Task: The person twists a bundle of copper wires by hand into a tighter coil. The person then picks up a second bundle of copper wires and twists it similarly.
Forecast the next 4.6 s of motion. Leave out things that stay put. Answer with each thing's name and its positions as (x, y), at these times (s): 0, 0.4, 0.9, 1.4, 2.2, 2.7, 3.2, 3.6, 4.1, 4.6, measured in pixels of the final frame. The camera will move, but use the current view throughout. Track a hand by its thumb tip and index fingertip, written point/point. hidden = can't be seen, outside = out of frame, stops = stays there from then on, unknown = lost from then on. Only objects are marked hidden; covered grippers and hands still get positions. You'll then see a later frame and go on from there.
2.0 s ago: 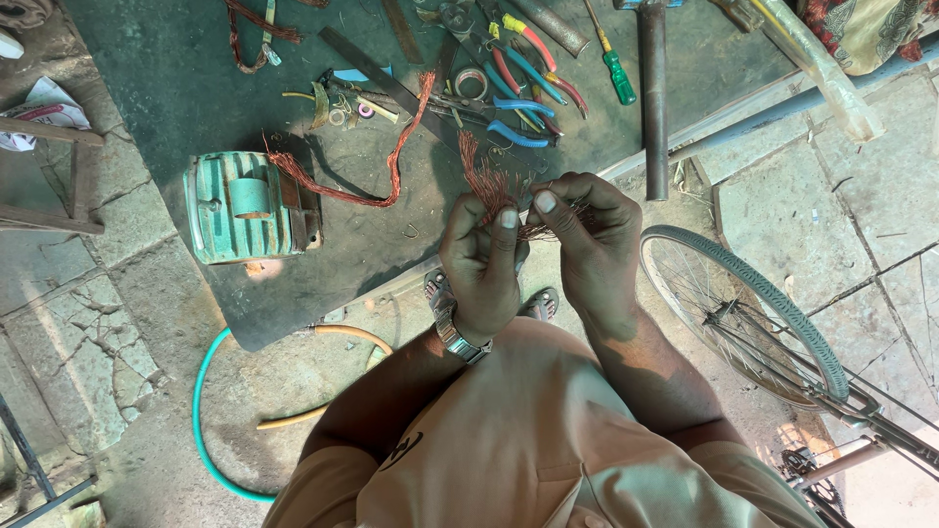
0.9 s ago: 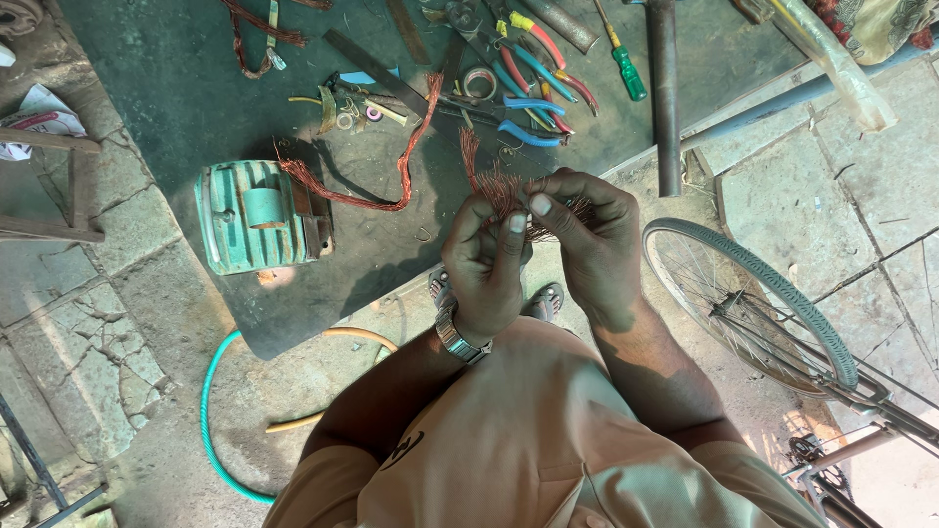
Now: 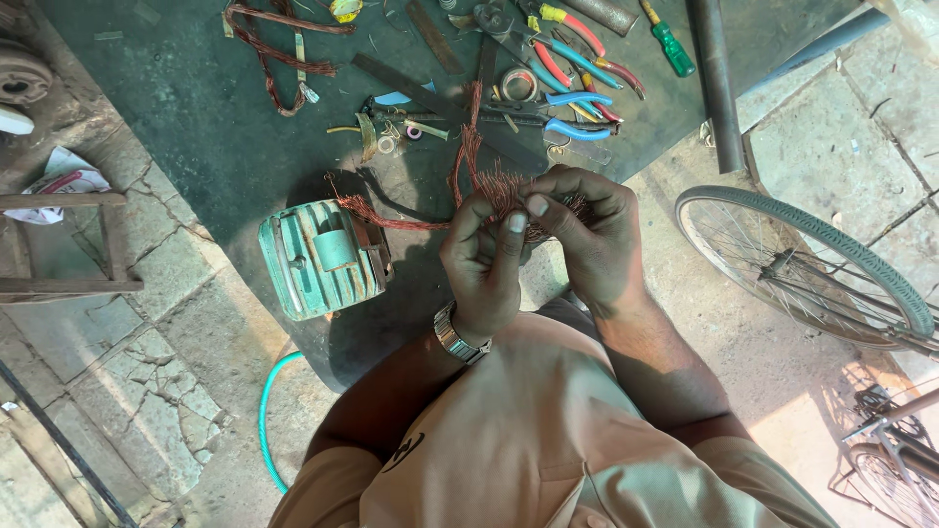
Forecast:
frayed copper wire bundle: (508, 197) (488, 204) (484, 186) (591, 139) (651, 112) (578, 142) (546, 157) (541, 158) (562, 150) (546, 150)
left hand: (517, 216)/(514, 210) (500, 222)/(496, 217) (498, 204)/(502, 202) (602, 160)/(593, 157) (666, 129)/(657, 128) (600, 155)/(595, 154) (567, 173)/(558, 186) (560, 176)/(555, 178) (581, 167)/(571, 173) (554, 168)/(548, 168)
right hand: (533, 205)/(528, 197) (518, 205)/(514, 202) (544, 188)/(538, 198) (620, 149)/(650, 151) (713, 95)/(707, 97) (616, 143)/(614, 123) (571, 156)/(573, 147) (573, 152)/(577, 147) (584, 151)/(589, 150) (579, 147)/(580, 141)

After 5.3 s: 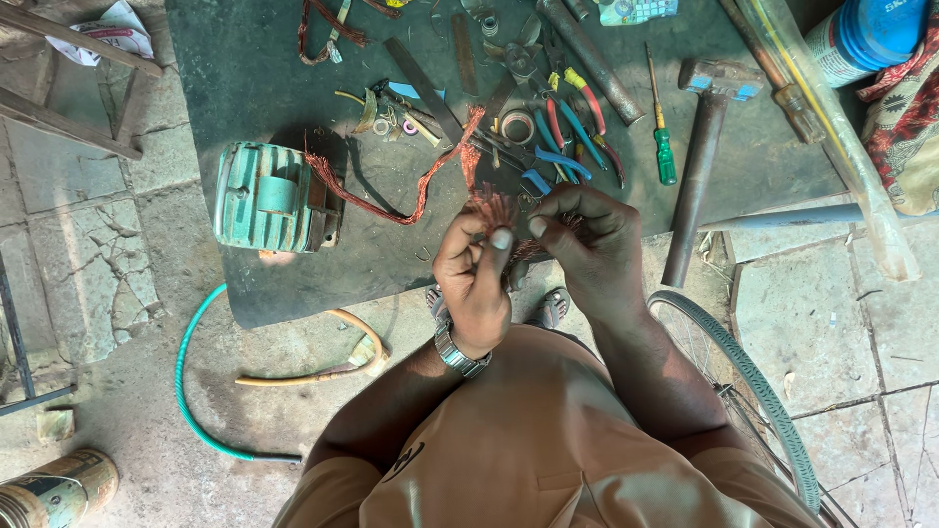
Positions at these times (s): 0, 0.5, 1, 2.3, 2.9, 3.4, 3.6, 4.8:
right hand: (536, 223)/(537, 222) (530, 228)/(527, 220) (529, 226)/(531, 226) (524, 223)/(528, 207) (527, 212)/(528, 208) (530, 218)/(526, 185) (524, 221)/(519, 203) (530, 212)/(531, 187)

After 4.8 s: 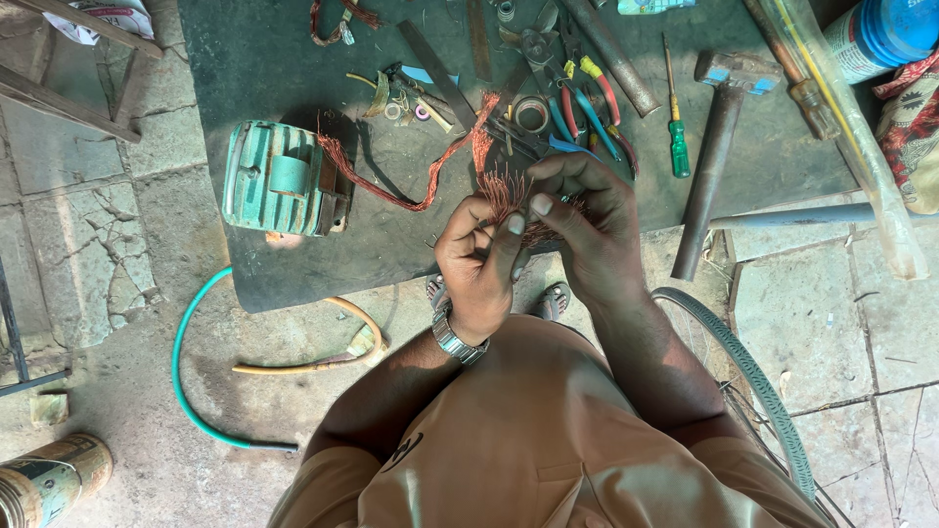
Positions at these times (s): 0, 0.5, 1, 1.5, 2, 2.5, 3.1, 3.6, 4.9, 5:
right hand: (539, 204)/(541, 180) (540, 197)/(541, 190) (537, 219)/(556, 209) (542, 211)/(542, 204) (539, 217)/(538, 205) (537, 221)/(537, 211) (541, 231)/(544, 221) (542, 224)/(547, 206) (551, 216)/(555, 212) (562, 216)/(558, 208)

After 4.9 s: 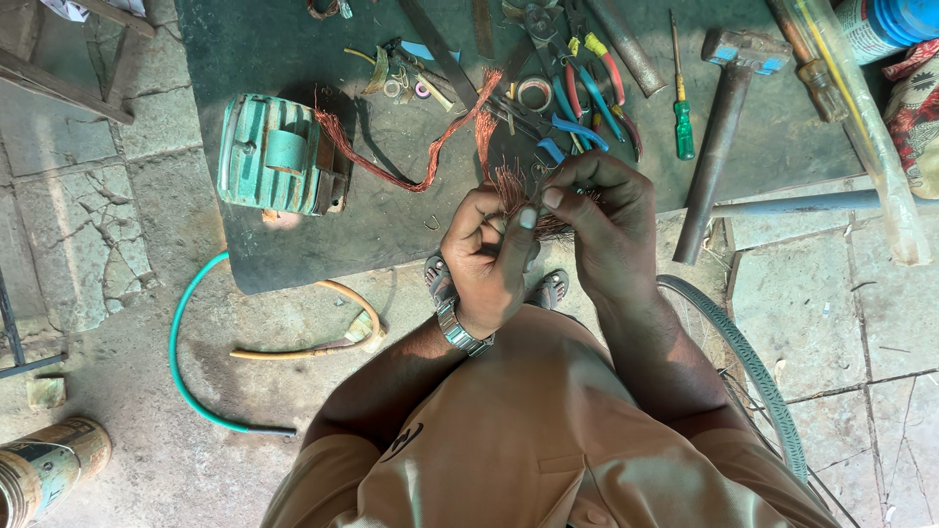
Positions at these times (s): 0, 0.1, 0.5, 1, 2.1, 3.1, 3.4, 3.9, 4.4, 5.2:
left hand: (529, 213)/(520, 211) (518, 210)/(515, 212) (520, 209)/(515, 218) (529, 207)/(523, 213) (505, 206)/(514, 209) (521, 210)/(519, 207) (502, 200)/(499, 193) (522, 212)/(512, 197) (517, 205)/(510, 196) (525, 211)/(513, 198)
right hand: (551, 199)/(556, 194) (562, 198)/(559, 190) (542, 200)/(546, 170) (540, 194)/(547, 190) (541, 193)/(542, 181) (541, 194)/(540, 186) (559, 186)/(547, 191) (535, 190)/(534, 177) (544, 183)/(548, 203) (536, 189)/(540, 183)

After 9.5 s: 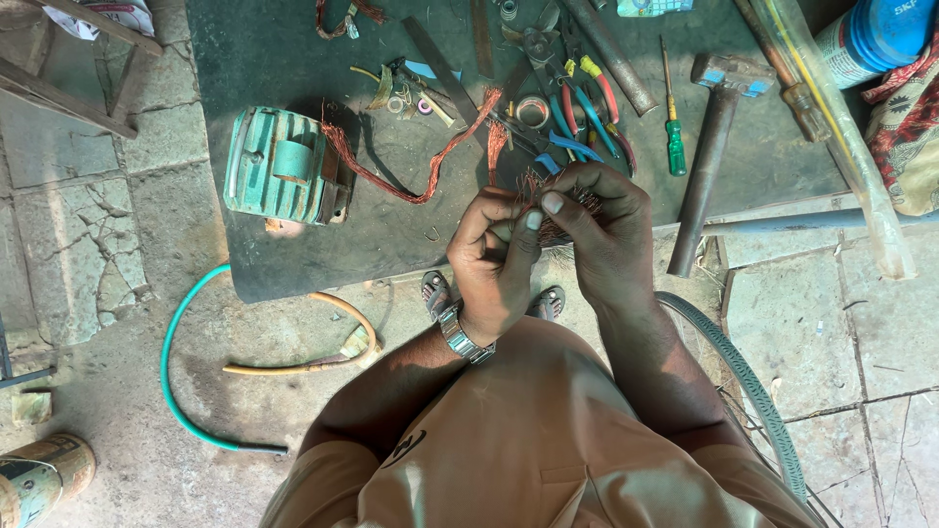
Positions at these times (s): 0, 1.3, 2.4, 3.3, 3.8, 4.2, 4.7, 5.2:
frayed copper wire bundle: (534, 195) (533, 199) (538, 211) (538, 223) stops

